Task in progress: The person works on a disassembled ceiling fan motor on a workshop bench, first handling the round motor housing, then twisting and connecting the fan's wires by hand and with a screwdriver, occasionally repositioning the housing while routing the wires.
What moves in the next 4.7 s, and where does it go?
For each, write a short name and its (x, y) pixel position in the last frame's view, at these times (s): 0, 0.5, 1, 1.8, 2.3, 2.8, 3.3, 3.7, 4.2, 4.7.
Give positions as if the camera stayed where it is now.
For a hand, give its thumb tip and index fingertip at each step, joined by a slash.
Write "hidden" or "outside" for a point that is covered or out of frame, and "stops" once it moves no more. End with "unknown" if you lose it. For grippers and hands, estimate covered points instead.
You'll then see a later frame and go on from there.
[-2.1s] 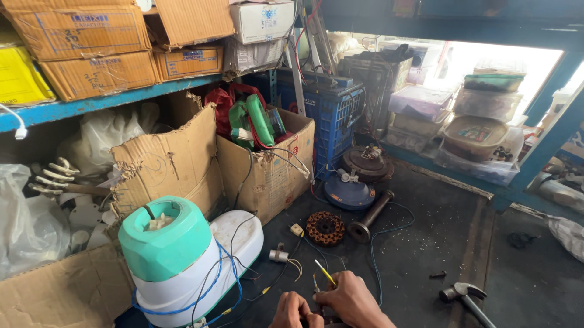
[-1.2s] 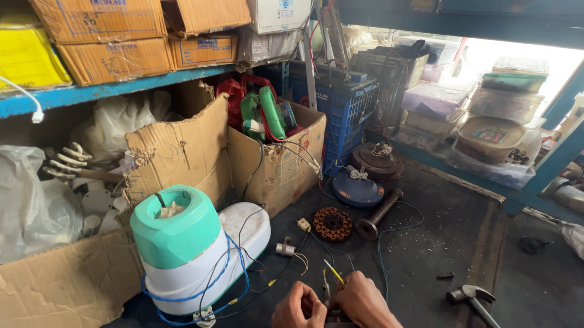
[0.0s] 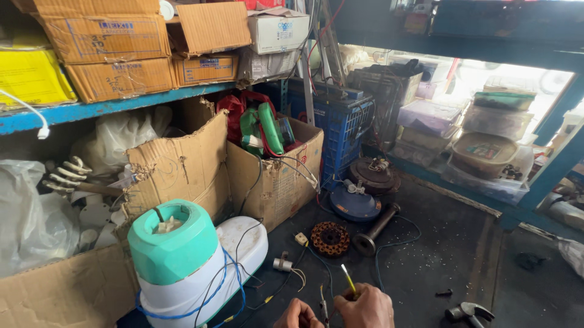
left hand: (316, 311)/(306, 317) (312, 321)/(306, 321) outside/(316, 323) (314, 327)/(317, 323) (313, 324)/(314, 326) (320, 309)/(315, 299) (324, 304)/(329, 311) (294, 289)/(299, 287) (316, 303)/(323, 306) (316, 314)/(323, 308)
right hand: (340, 300)/(348, 297) (343, 293)/(352, 296) (343, 305)/(352, 303) (352, 317)/(344, 315) (350, 304)/(349, 304) (348, 304)/(349, 302) (347, 299)/(349, 295) (349, 297)/(352, 290) stops

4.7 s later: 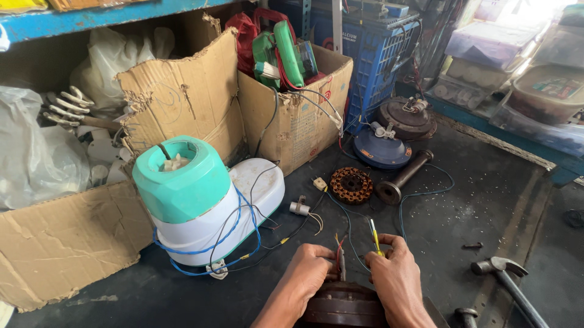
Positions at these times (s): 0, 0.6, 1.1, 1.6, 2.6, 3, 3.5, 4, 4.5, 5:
yellow tester screwdriver: (376, 241) (374, 241) (378, 240) (366, 259) (357, 263) (353, 264) (367, 269) (371, 268) (347, 254) (334, 258)
dark brown fan motor housing with shaft and wires: (342, 306) (342, 307) (352, 303) (355, 302) (352, 309) (354, 308) (342, 304) (332, 310) (321, 305) (325, 304)
left hand: (332, 269)/(341, 263) (329, 261)/(338, 259) (326, 247)/(325, 237) (335, 264)/(339, 265) (335, 264)/(340, 262) (335, 264)/(341, 262) (325, 264)/(331, 258) (323, 271)/(331, 270) (314, 247)/(320, 255) (317, 248)/(323, 255)
right hand: (368, 257)/(377, 244) (367, 256)/(374, 242) (373, 253)/(382, 237) (367, 265)/(365, 248) (364, 266)/(368, 263) (367, 269)/(362, 260) (367, 280)/(359, 262) (363, 269)/(369, 259) (341, 256)/(346, 244) (344, 263)/(332, 255)

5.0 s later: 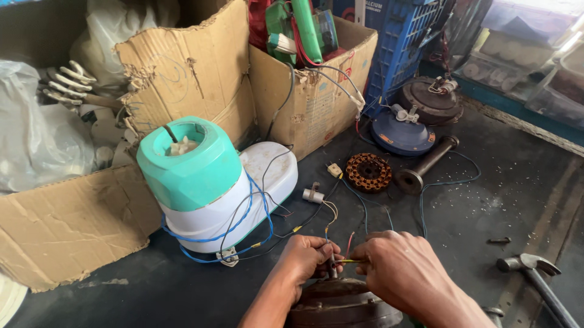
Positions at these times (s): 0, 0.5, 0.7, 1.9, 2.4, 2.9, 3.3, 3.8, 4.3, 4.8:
dark brown fan motor housing with shaft and wires: (340, 306) (331, 309) (328, 309) (335, 305) (335, 303) (340, 302) (340, 300) (342, 300) (343, 304) (339, 305)
left hand: (332, 245)/(338, 253) (333, 248)/(341, 253) (334, 246)/(345, 253) (339, 244)/(337, 251) (338, 243)/(337, 254) (338, 242)/(339, 251) (341, 242)/(338, 249) (341, 240)/(340, 251) (344, 247)/(340, 249) (344, 243)/(343, 253)
right hand: (366, 268)/(352, 258) (370, 277)/(361, 270) (359, 272)/(354, 270) (364, 265)/(347, 253) (364, 262)/(347, 257) (366, 266)/(352, 261) (369, 263)/(355, 258) (373, 261)/(344, 254) (372, 270)/(360, 260) (370, 269)/(358, 260)

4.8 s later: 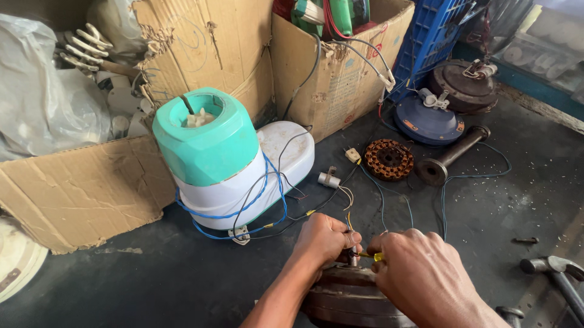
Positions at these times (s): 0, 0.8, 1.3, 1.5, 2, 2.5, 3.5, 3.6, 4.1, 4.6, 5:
dark brown fan motor housing with shaft and wires: (351, 299) (353, 299) (352, 301) (355, 302) (360, 301) (363, 303) (364, 303) (363, 303) (366, 303) stops
right hand: (388, 265)/(375, 255) (395, 266)/(370, 250) (393, 268)/(380, 257) (393, 268)/(378, 257) (390, 285)/(376, 266) (387, 270)/(375, 259) (405, 272)/(380, 258) (397, 271)/(382, 261) (394, 267)/(382, 260) (397, 275)/(377, 256) (392, 266)/(385, 265)

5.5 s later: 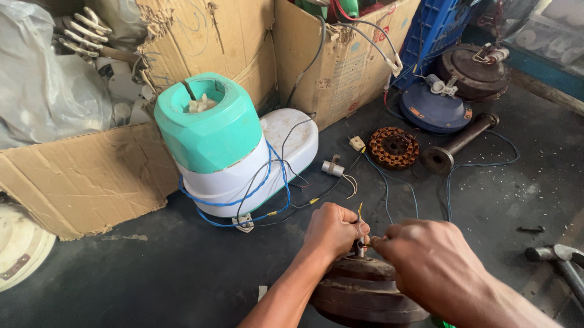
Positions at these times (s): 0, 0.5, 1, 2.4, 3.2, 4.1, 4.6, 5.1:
yellow tester screwdriver: (378, 242) (392, 246) (397, 247) (379, 246) (378, 248) (394, 244) (389, 246) (387, 245)
right hand: (399, 263)/(383, 254) (389, 252)/(388, 245) (403, 260)/(391, 245) (403, 266)/(381, 247) (410, 271)/(386, 243) (411, 266)/(386, 240) (400, 256)/(386, 239) (390, 251)/(390, 246)

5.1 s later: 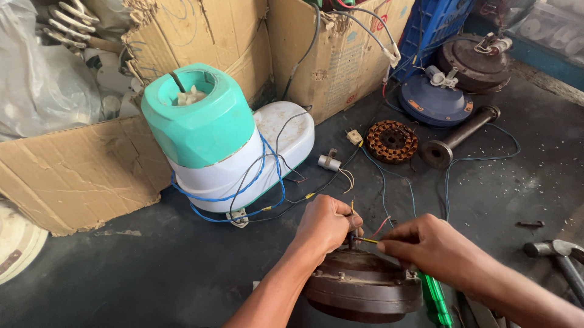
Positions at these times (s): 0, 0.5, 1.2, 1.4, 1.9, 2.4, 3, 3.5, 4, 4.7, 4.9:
yellow tester screwdriver: (378, 242) (379, 245) (396, 246) (388, 241) (383, 244) (381, 241) (407, 222) (395, 223) (395, 216) (390, 209) (393, 216)
dark brown fan motor housing with shaft and wires: (362, 287) (364, 288) (363, 287) (364, 285) (366, 287) (369, 289) (370, 288) (367, 287) (365, 280) (355, 275) (349, 267)
left hand: (360, 219)/(360, 229) (363, 221)/(364, 228) (366, 222)/(363, 227) (367, 221)/(364, 226) (370, 223)/(362, 224) (372, 225)/(364, 227) (375, 224)/(357, 221) (370, 219)/(362, 224) (366, 213)/(360, 219) (354, 211)/(354, 221) (347, 207)/(347, 214)
right hand: (381, 249)/(382, 244) (403, 266)/(385, 237) (388, 254)/(386, 246) (391, 249)/(385, 235) (388, 253)/(377, 241) (392, 241)/(386, 237) (375, 242)/(383, 240) (369, 240)/(377, 244) (363, 236)/(366, 236) (369, 232)/(380, 238) (381, 230)/(383, 225)

